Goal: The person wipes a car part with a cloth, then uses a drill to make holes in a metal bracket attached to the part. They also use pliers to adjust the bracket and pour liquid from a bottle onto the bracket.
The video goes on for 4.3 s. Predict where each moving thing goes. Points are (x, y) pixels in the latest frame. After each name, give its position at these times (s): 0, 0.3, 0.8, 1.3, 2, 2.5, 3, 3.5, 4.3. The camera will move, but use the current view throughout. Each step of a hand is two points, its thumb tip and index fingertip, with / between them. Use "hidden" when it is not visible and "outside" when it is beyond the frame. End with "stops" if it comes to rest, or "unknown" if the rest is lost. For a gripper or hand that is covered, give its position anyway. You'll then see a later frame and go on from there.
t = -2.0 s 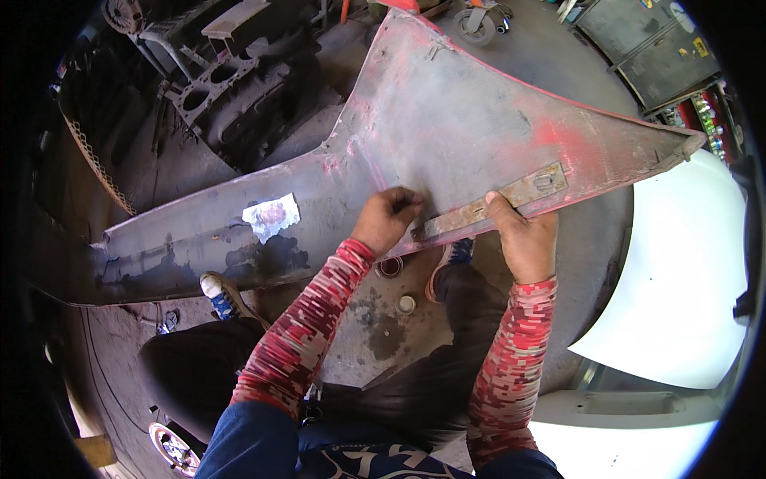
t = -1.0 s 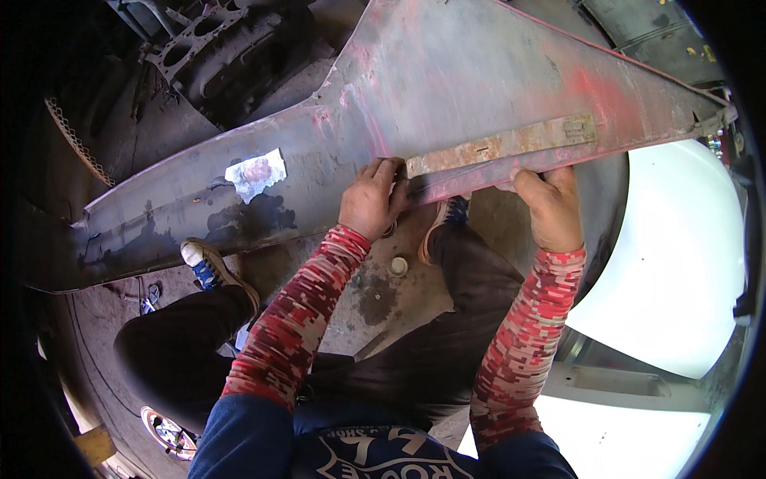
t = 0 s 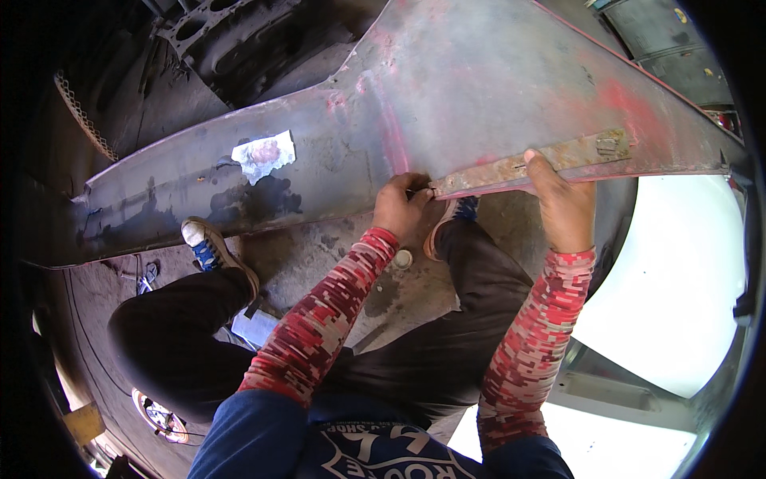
gray and red car bumper: (371, 141) (360, 143) (360, 145) (360, 147) (359, 148) (348, 147) stops
left hand: (426, 191)/(425, 178) (422, 189)/(424, 186) (419, 172)/(420, 169) (429, 185)/(429, 180) (428, 188)/(421, 193) (444, 219)/(439, 180) (460, 240)/(447, 185) (441, 250)/(436, 208) (105, 284)/(105, 251)
right hand: (533, 152)/(537, 144) (534, 150)/(542, 139) (532, 143)/(543, 134) (528, 149)/(545, 134) (527, 154)/(547, 143) (531, 151)/(548, 141) (475, 167)/(494, 154) (466, 164)/(489, 149) (463, 157)/(474, 153)

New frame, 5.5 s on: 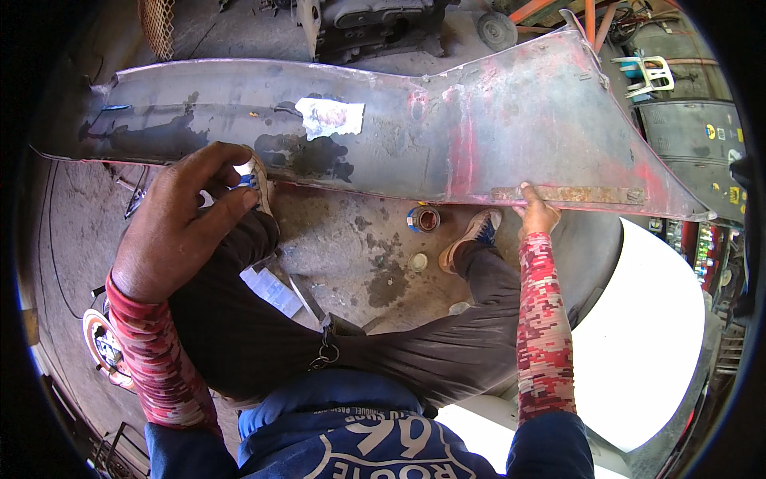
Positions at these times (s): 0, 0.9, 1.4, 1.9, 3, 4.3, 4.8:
gray and red car bumper: (413, 137) (414, 138) (406, 138) (387, 127) (401, 125) (395, 125) (407, 134)
left hand: (243, 193)/(244, 158) (246, 190)/(244, 157) (250, 180)/(239, 145) (128, 235)/(141, 228) (262, 354)/(264, 355) (239, 325)/(237, 326) (215, 305)/(205, 307)
right hand: (523, 183)/(535, 183) (523, 182)/(533, 182) (529, 182)/(534, 184) (538, 174)/(539, 180) (547, 174)/(548, 176) (523, 187)/(530, 178) (526, 185)/(542, 177)

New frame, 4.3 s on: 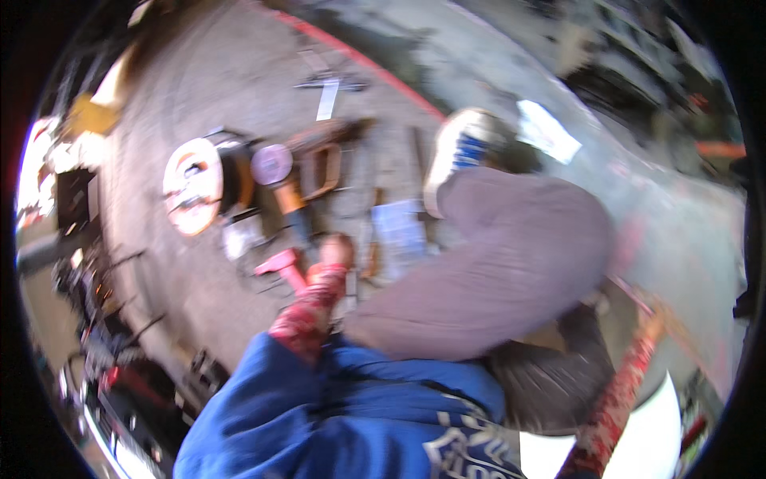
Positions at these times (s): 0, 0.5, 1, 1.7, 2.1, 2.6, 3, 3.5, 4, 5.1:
gray and red car bumper: (586, 180) (592, 194) (590, 192) (600, 199) (607, 201) (609, 208) (612, 209) (623, 209) (634, 211) (630, 213)
worn orange heat gun: (321, 144) (321, 144) (321, 144) (324, 136) (325, 95) outside hidden (642, 248) (645, 262) (646, 263)
left hand: (344, 246)/(341, 246) (333, 214)/(321, 210) (311, 192)/(307, 193) (315, 172)/(315, 175) (320, 130)/(326, 128) unknown
right hand: (644, 297)/(650, 294) (647, 298)/(658, 299) (642, 311)/(654, 305) (656, 296)/(655, 299) (653, 286)/(654, 291) (647, 277)/(648, 283) (649, 275)/(646, 284) (649, 275)/(649, 277) (657, 277)/(651, 284) (653, 281)/(653, 284)

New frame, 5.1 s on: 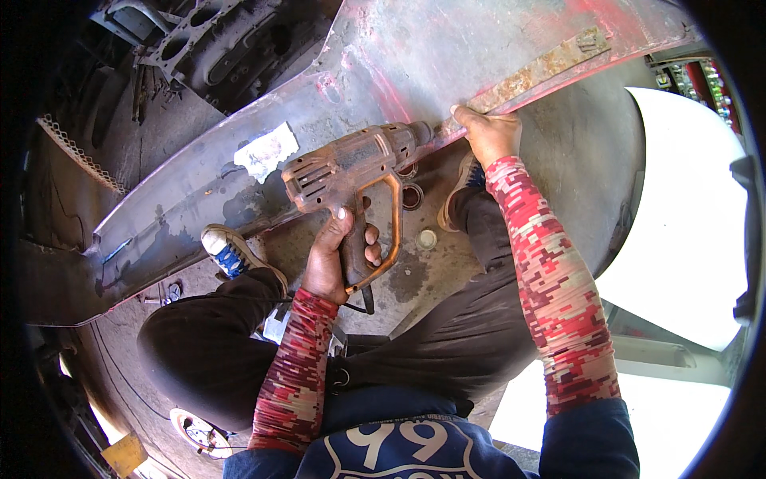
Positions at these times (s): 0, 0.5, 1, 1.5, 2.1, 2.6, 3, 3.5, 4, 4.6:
right hand: (453, 108)/(461, 106) (453, 107)/(462, 108) (454, 107)/(461, 108) (457, 100)/(463, 101) (469, 93)/(472, 101) (470, 88)/(470, 92) (469, 90)/(468, 93) stops

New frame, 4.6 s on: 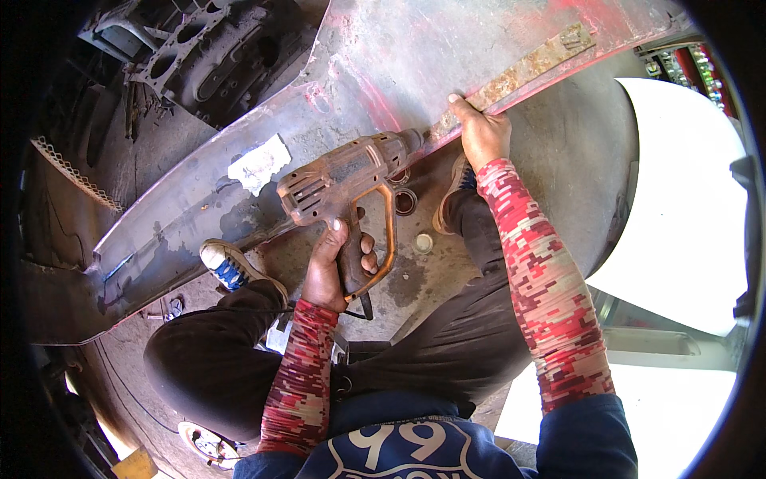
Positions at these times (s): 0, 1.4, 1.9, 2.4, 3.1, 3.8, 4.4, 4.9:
right hand: (452, 95)/(454, 99) (453, 96)/(454, 100) (454, 95)/(454, 99) (453, 95)/(454, 98) (455, 95)/(457, 99) (461, 97)/(466, 98) (461, 95)/(469, 95) (461, 90)/(471, 92)

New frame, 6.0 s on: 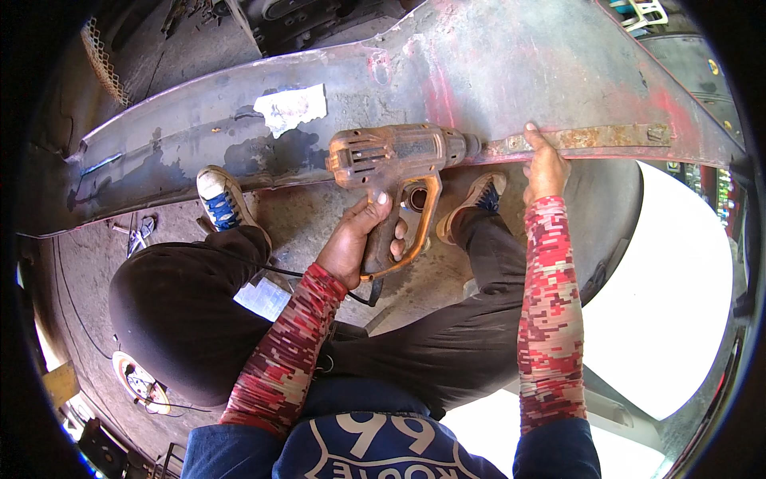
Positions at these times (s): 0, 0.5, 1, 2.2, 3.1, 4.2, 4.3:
gray and red car bumper: (389, 102) (390, 101) (389, 100) (418, 95) (416, 95) (413, 104) (414, 104)
left hand: (385, 194)/(399, 202) (385, 192)/(400, 200) (385, 193)/(399, 199) (371, 185)/(396, 194) stops
right hand: (530, 119)/(535, 128) (530, 120)/(533, 130) (538, 123)/(534, 127) (532, 128)/(520, 137) (529, 128)/(520, 141) stops

